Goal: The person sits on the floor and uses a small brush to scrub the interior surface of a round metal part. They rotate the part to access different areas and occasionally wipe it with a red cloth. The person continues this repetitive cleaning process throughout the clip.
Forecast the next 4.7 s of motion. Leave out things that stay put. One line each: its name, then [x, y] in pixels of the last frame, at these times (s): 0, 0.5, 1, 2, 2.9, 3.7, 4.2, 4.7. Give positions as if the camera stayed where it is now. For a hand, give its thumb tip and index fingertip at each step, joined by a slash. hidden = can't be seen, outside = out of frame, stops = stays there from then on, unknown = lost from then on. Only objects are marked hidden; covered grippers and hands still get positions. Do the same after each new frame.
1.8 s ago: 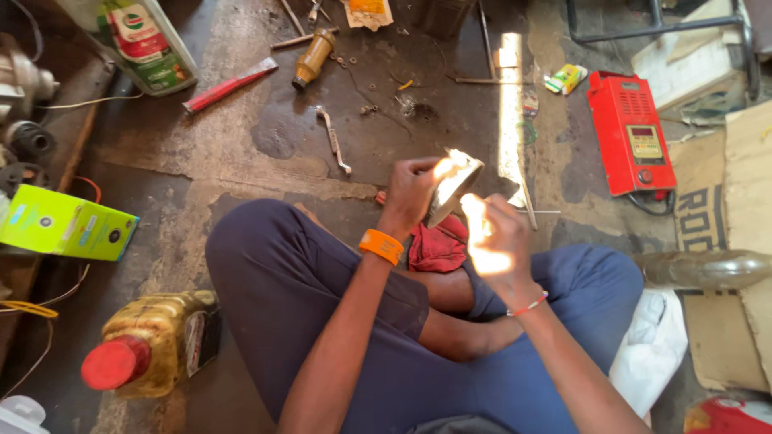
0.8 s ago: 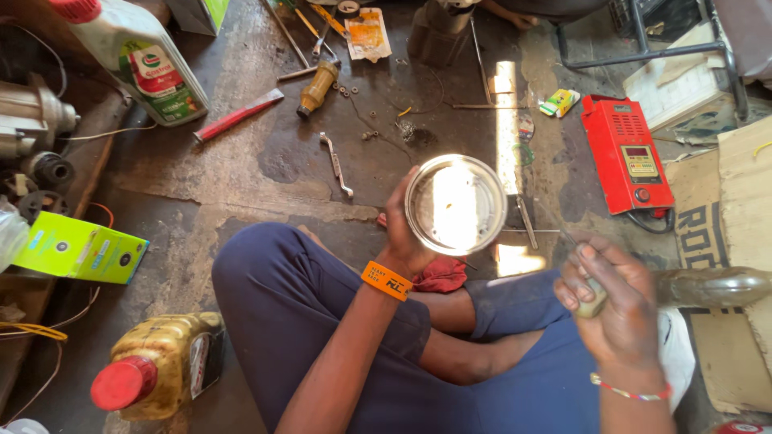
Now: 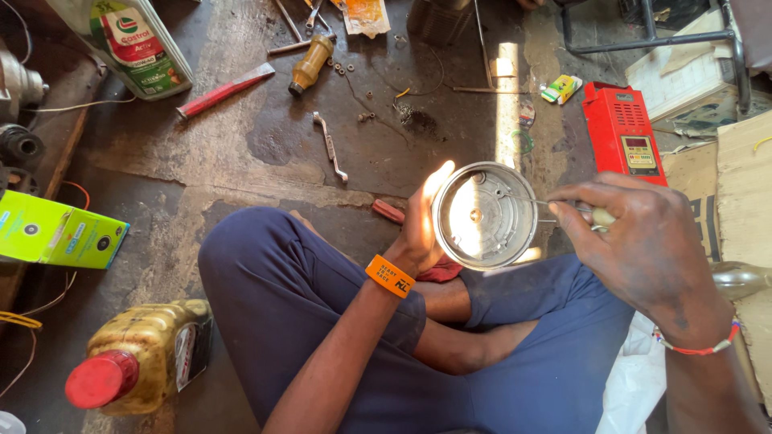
round metal end cover: [485, 216] [484, 227] [488, 223] [476, 217] [468, 210] [476, 215] [460, 210] [458, 208]
thin metal tool with yellowish handle: [584, 212] [575, 235] [535, 235] [522, 249] [546, 237] [508, 235] [496, 244] [513, 243]
left hand: [439, 171]/[473, 173] [468, 179]/[486, 193] [475, 179]/[492, 192] [460, 172]/[483, 184] [429, 172]/[448, 162] [480, 179]/[475, 198] [457, 174]/[463, 183] [436, 162]/[457, 180]
right hand: [560, 211]/[561, 196] [552, 239]/[547, 226] [518, 235]/[517, 225] [506, 247]/[504, 239] [528, 236]/[526, 226] [503, 229]/[497, 219] [491, 245]/[483, 231] [497, 236]/[493, 226]

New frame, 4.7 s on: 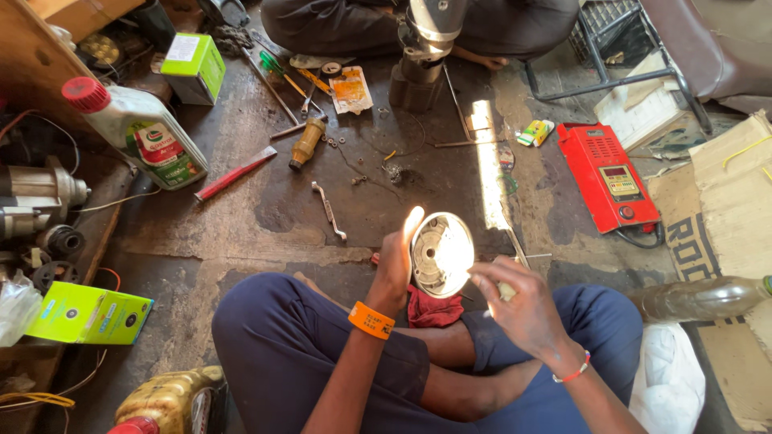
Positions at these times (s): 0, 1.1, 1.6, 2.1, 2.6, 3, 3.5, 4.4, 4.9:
round metal end cover: [442, 254] [483, 234] [469, 258] [458, 253] [459, 260] [454, 259] [447, 249] [458, 256] [459, 268]
thin metal tool with yellowish handle: [492, 283] [493, 306] [511, 284] [498, 275] [496, 287] [495, 279] [576, 293] [612, 314] [649, 346]
left hand: [414, 215]/[437, 228] [482, 266]/[458, 194] [444, 247]/[477, 230] [460, 238]/[469, 228] [461, 245]/[469, 241] [449, 241]/[461, 249] [399, 216]/[459, 221] [412, 220]/[465, 220] [410, 219]/[464, 223]
right hand: [476, 279]/[471, 270] [505, 270]/[496, 262] [495, 279]/[484, 275] [482, 269]/[479, 262] [480, 279]/[477, 274] [479, 276]/[474, 272] [565, 286]/[545, 285] [632, 361]/[601, 280] [662, 352]/[636, 359]

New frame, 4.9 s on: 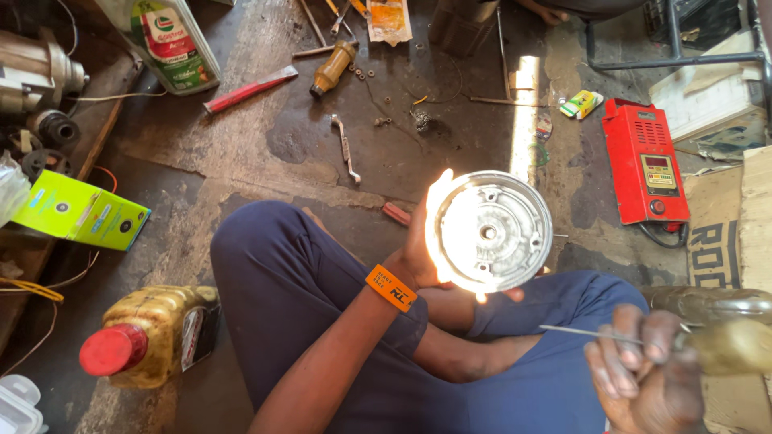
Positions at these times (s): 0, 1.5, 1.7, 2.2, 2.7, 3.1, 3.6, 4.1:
round metal end cover: [490, 231] [518, 260] stops
thin metal tool with yellowish handle: [675, 347] [545, 299] [539, 298] [529, 292] [534, 295] [538, 297] [547, 291] [532, 302]
left hand: [447, 169]/[507, 184] [477, 186]/[523, 224] [481, 187]/[523, 222] [483, 188]/[526, 222] [485, 188]/[533, 228] [484, 189]/[534, 233] [484, 189]/[537, 234] [489, 191]/[534, 226]
right hand: [689, 356]/[657, 358] [501, 294]/[509, 259] [499, 296]/[501, 264] [500, 285]/[496, 263] [507, 288]/[503, 266] [513, 290]/[503, 266] [519, 282]/[511, 257] [509, 296]/[501, 274]

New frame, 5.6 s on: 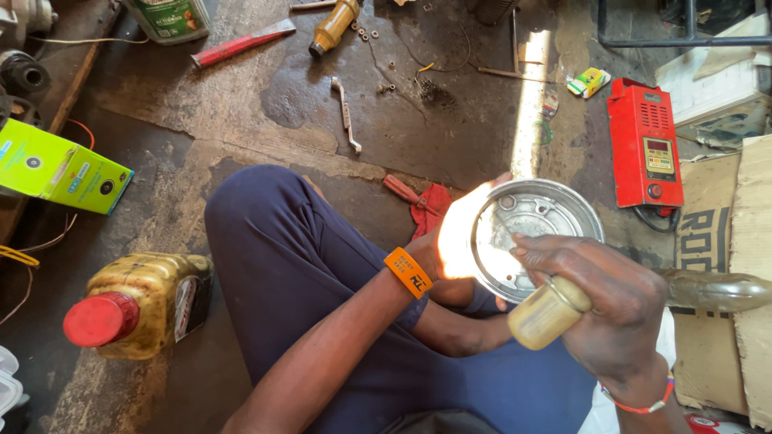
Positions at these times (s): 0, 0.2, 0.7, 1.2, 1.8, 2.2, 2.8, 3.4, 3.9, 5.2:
round metal end cover: [536, 241] [537, 243] [542, 245] [534, 246] [532, 233] [530, 226] [505, 198] [485, 187] [495, 199] [472, 195]
thin metal tool with yellowish handle: [555, 286] [556, 290] [558, 283] [561, 293] [530, 277] [558, 258] [587, 282] [542, 344] [554, 254] [530, 241]
left hand: [504, 175]/[544, 206] [504, 179]/[545, 214] [510, 179]/[542, 206] [506, 179]/[536, 210] [500, 208]/[523, 194] [485, 178]/[509, 190] [456, 151]/[491, 153] [434, 150]/[474, 145] [464, 168]/[514, 158] [445, 169]/[472, 164]
right hand: [529, 273]/[527, 253] [528, 279]/[524, 261] [525, 273]/[523, 251] [524, 287]/[523, 266] [509, 274]/[505, 250] [518, 256]/[512, 235] [556, 281]/[548, 267] [562, 348]/[538, 315] [538, 253]/[532, 242] [514, 250]/[509, 247]

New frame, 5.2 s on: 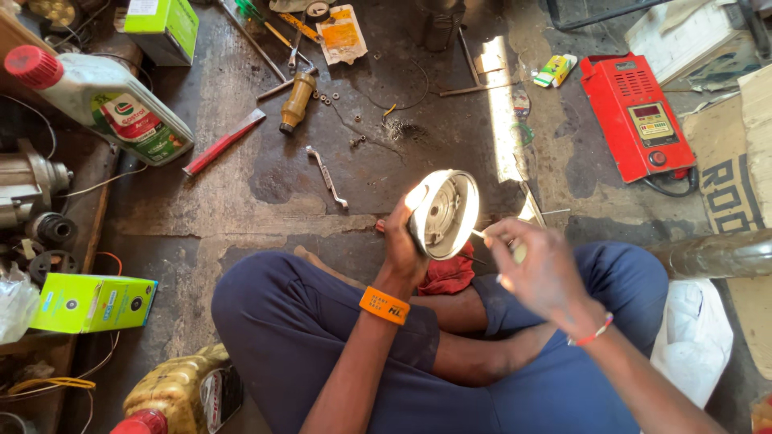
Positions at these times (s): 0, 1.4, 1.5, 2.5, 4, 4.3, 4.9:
round metal end cover: [444, 213] [442, 210] [445, 213] [438, 207] [458, 224] stops
thin metal tool with yellowish handle: [507, 246] [489, 264] [486, 269] [479, 266] [496, 256] [493, 244] [496, 231]
left hand: [409, 197]/[436, 182] [407, 197]/[439, 180] [406, 199]/[433, 179] [391, 180]/[430, 172] [416, 184]/[457, 183] stops
right hand: [494, 260]/[489, 257] [470, 264]/[464, 266] [469, 265]/[463, 265] [455, 264]/[457, 261] [472, 246]/[469, 237] [469, 238]/[465, 227] [476, 236]/[473, 228]

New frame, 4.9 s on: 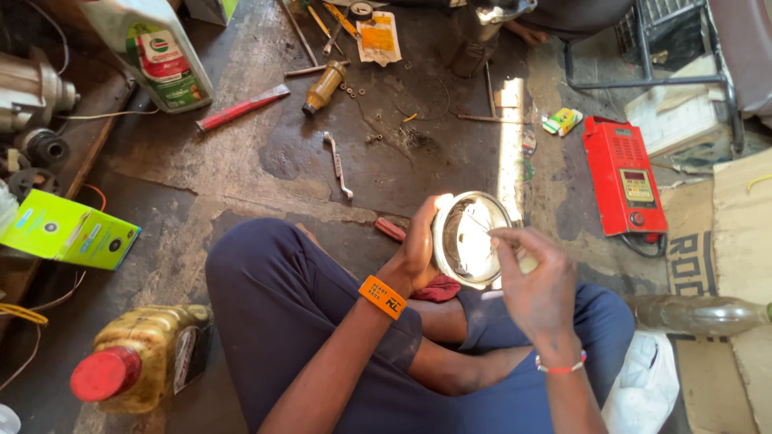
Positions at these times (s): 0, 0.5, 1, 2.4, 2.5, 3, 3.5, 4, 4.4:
round metal end cover: [473, 239] [473, 240] [466, 235] [444, 212] [447, 212] [440, 207] [455, 218] [456, 223] [461, 229]
thin metal tool with yellowish handle: [511, 250] [501, 252] [507, 245] [489, 237] [493, 238] [497, 253] [500, 260] [491, 260] [490, 257]
left hand: [440, 197]/[480, 206] [441, 198]/[477, 209] [435, 202]/[467, 205] [417, 197]/[439, 177] [421, 195]/[441, 174] [402, 178]/[435, 179] [434, 198]/[452, 197] [434, 206]/[449, 212] [454, 212]/[463, 221]
right hand: [492, 251]/[490, 244] [493, 243]/[488, 234] [488, 236]/[483, 229] [478, 230]/[471, 221] [483, 226]/[475, 216] [483, 243]/[477, 235] [492, 256]/[487, 253] [493, 254]/[488, 251] [494, 250]/[488, 245]

